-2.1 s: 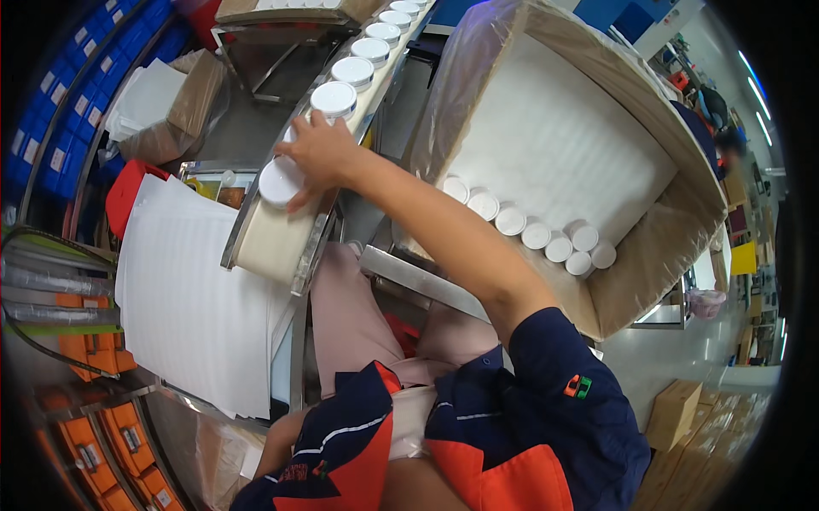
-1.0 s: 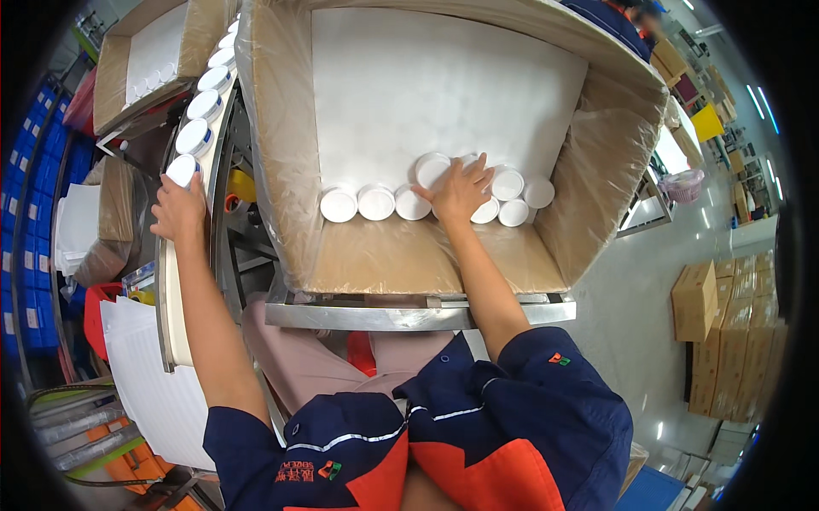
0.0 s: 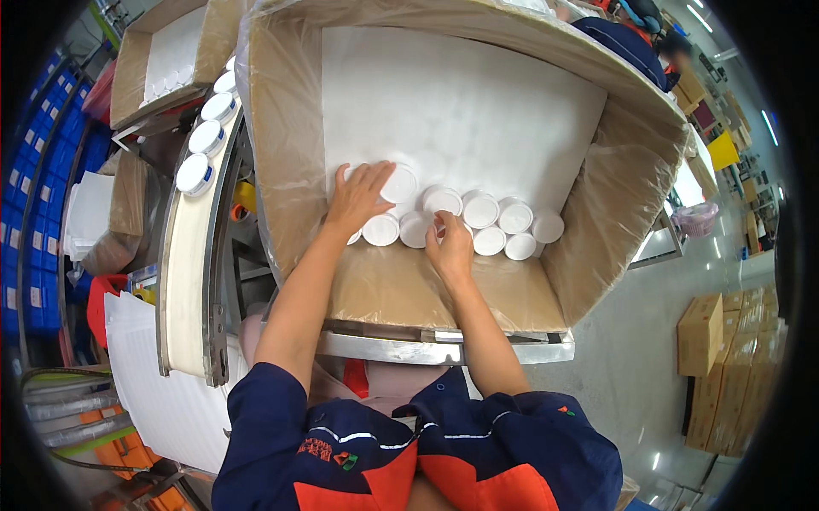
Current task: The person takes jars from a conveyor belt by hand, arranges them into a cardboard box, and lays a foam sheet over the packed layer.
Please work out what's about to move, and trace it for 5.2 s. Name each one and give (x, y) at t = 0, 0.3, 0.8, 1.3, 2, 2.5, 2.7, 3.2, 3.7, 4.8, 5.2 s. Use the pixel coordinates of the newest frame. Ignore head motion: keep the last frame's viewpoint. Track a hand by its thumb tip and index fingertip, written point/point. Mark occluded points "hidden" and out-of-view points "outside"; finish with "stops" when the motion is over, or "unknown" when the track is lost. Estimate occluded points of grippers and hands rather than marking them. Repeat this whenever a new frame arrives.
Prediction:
white plastic jar: (397, 184) (399, 200) stops
white plastic jar: (193, 172) (193, 172) (193, 172) (188, 227) (265, 191) (345, 168) (331, 170) stops
white plastic jar: (206, 137) (206, 137) (206, 137) (192, 187) (350, 127) (391, 147) (382, 160) (378, 168) stops
white plastic jar: (218, 107) (218, 107) (218, 107) (218, 107) (218, 107) (218, 107) (218, 107) (200, 171) (194, 213) (451, 165) (425, 170)
white plastic jar: (228, 84) (228, 84) (228, 84) (228, 84) (228, 84) (228, 84) (228, 84) (215, 133) (205, 172) (492, 170) (466, 177)
left hand: (389, 207)/(392, 164) (396, 224)/(397, 182) (349, 302)/(344, 303) (353, 303)/(349, 308) (348, 306)/(343, 309) (347, 306)/(342, 310) (349, 306)/(344, 309) (355, 304)/(349, 309) (353, 305)/(347, 312) (342, 305)/(338, 308) (345, 304)/(340, 309)
right hand: (431, 228)/(438, 214) (434, 226)/(439, 211) (263, 261)/(252, 253) (204, 259)/(185, 194) (277, 225)/(320, 137) (343, 179)/(374, 143) (349, 179)/(375, 142) (204, 209)/(187, 146) (204, 246)/(202, 193) (454, 181)/(489, 156) (446, 164)/(475, 145)

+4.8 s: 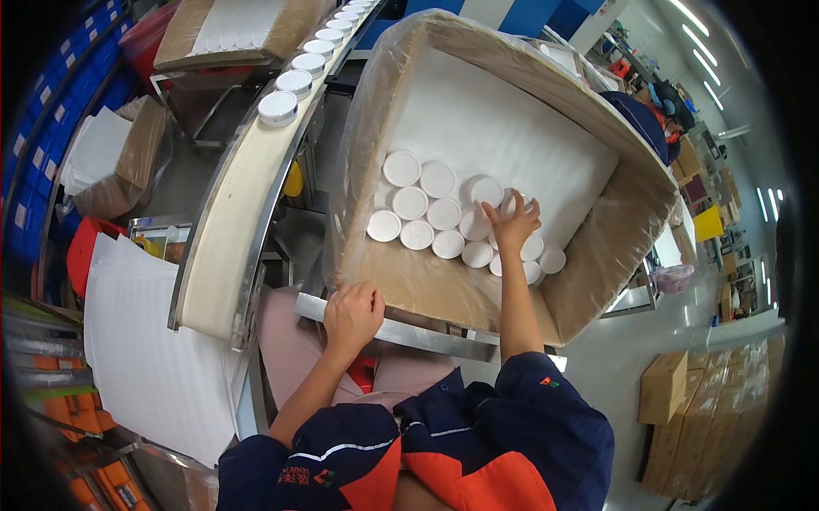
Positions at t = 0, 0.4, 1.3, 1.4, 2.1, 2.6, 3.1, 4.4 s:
white plastic jar: (278, 107) (278, 107) (240, 162) (244, 161) (269, 241) (544, 220) (528, 216) (528, 216)
white plastic jar: (293, 83) (293, 83) (258, 121) (261, 124) (314, 159) (570, 234) (551, 232) (551, 232)
white plastic jar: (307, 64) (307, 64) (307, 64) (307, 64) (307, 64) (307, 64) (307, 64) (224, 202)
white plastic jar: (319, 49) (319, 49) (319, 49) (319, 49) (319, 49) (319, 49) (319, 49) (234, 145)
right hand: (483, 207)/(516, 192) (489, 190)/(517, 180) (242, 194)/(244, 132) (249, 194)/(250, 134) (284, 287)/(280, 190) (526, 227)/(557, 221) (501, 194)/(527, 179) (243, 250)/(227, 173)

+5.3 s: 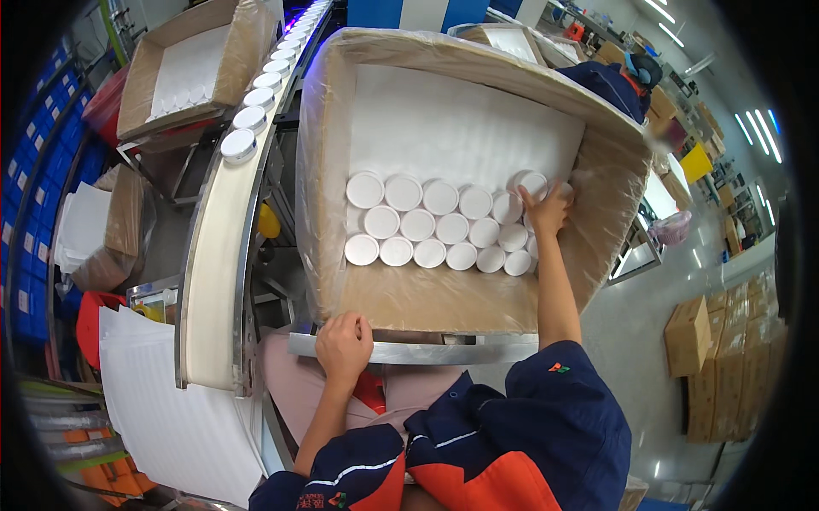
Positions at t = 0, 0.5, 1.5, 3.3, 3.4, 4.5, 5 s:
white plastic jar: (238, 144) (238, 144) hidden (463, 165) stops
white plastic jar: (248, 119) (248, 119) hidden (501, 166) (499, 168) (494, 177) (494, 177)
white plastic jar: (258, 98) (258, 98) (258, 98) (258, 98) (258, 98) (229, 177) (210, 223)
white plastic jar: (267, 82) (267, 82) (267, 82) (267, 82) (267, 82) (243, 144) (217, 178)
left hand: (362, 320)/(357, 325) (366, 319)/(361, 326) (379, 322)/(373, 316) (361, 322)/(357, 327) (361, 322)/(357, 327) (375, 324)/(369, 329) (374, 324)/(368, 327)
right hand: (519, 189)/(555, 183) (218, 227)/(207, 191) (163, 304)/(137, 296) (447, 174)/(492, 153) (447, 175)/(492, 154) (215, 216)/(222, 157) (222, 258)/(209, 203)

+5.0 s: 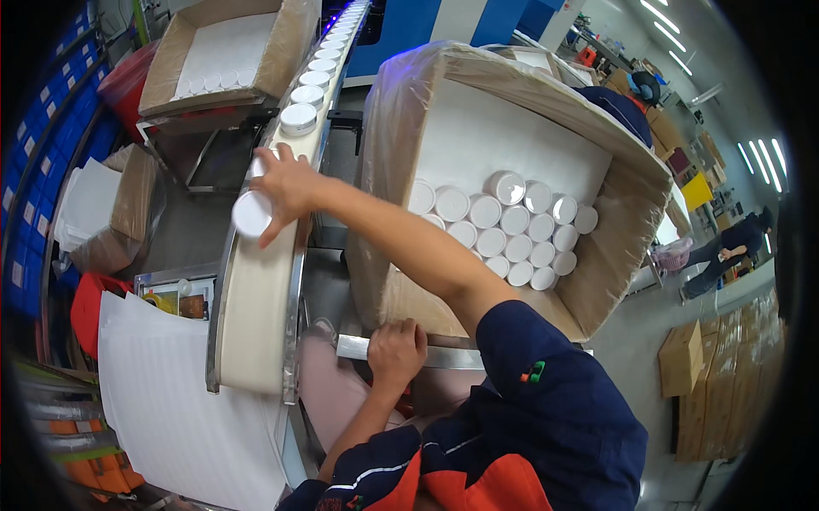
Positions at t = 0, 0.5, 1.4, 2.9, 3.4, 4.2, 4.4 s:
white plastic jar: (253, 213) (464, 154) (442, 170) stops
white plastic jar: (266, 166) (504, 155) (475, 179) stops
white plastic jar: (298, 118) (298, 118) (298, 118) (476, 129) (433, 135) stops
white plastic jar: (306, 96) (306, 96) (306, 96) (513, 136) (460, 141) (468, 144) (468, 144)
white plastic jar: (314, 80) (314, 80) (314, 80) (314, 80) (314, 80) (314, 80) (283, 143)
white plastic jar: (321, 66) (321, 66) (321, 66) (321, 66) (321, 66) (321, 66) (284, 119)
right hand: (267, 253)/(252, 192) (436, 169)/(481, 144) (267, 166)/(270, 115) (452, 149)/(494, 121) (420, 153)/(451, 126) (276, 155)/(269, 111) (267, 178)/(280, 117)

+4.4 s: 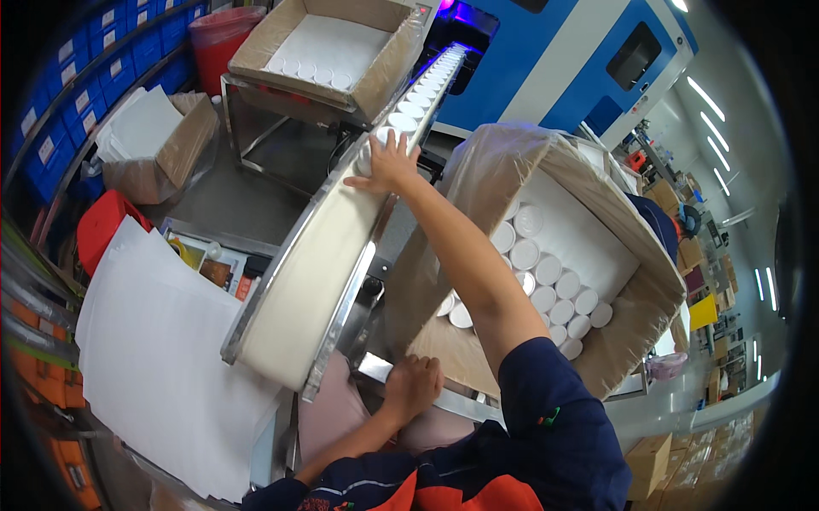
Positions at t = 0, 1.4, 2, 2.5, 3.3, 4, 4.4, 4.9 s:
white plastic jar: (367, 158) (574, 244) (555, 239) stops
white plastic jar: (385, 138) (596, 258) (578, 257) stops
white plastic jar: (402, 123) (402, 123) (402, 123) (367, 147) (461, 257) (514, 408) (507, 410) (505, 403)
white plastic jar: (409, 110) (409, 110) (409, 110) (392, 131) (498, 229) (557, 396) (556, 395) (563, 392)
left hand: (440, 369)/(431, 374) (430, 365)/(425, 366) (422, 206)/(415, 198) (404, 146)/(373, 107) (470, 264)/(466, 171) (514, 405)/(534, 363) (509, 404)/(528, 359) (508, 400)/(524, 351)
right hand: (345, 184)/(375, 134) (551, 244)/(585, 241) (536, 251)/(567, 244) (401, 365)/(402, 351) (491, 335)/(504, 301) (533, 408)/(563, 347) (531, 404)/(565, 350) (545, 403)/(569, 359)

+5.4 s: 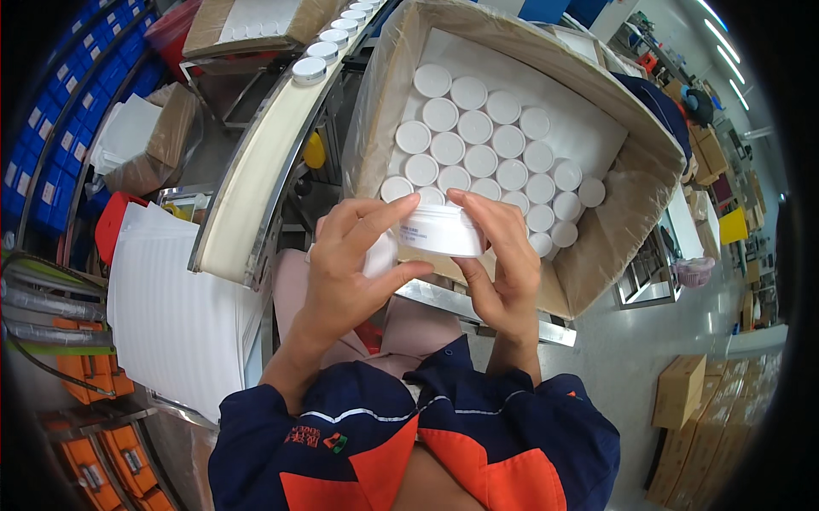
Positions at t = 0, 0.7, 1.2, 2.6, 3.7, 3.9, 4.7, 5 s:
white plastic jar: (376, 254) (384, 257) (391, 268) (408, 221) (405, 226) (406, 226) (414, 223) (423, 226)
white plastic jar: (442, 230) (448, 238) (451, 239) (556, 139) stops
left hand: (410, 257)/(407, 201) (422, 263)/(417, 200) (422, 265)/(414, 205) (344, 180)/(394, 181) (345, 219)/(373, 183) (349, 222)/(374, 184) (369, 239)/(374, 185) (369, 222)/(402, 181)
right hand: (460, 260)/(465, 197) (465, 263)/(477, 207) (467, 260)/(483, 209) (442, 257)/(457, 193) (424, 252)/(437, 197) (429, 252)/(441, 198) (440, 248)/(455, 198) (433, 256)/(459, 207)

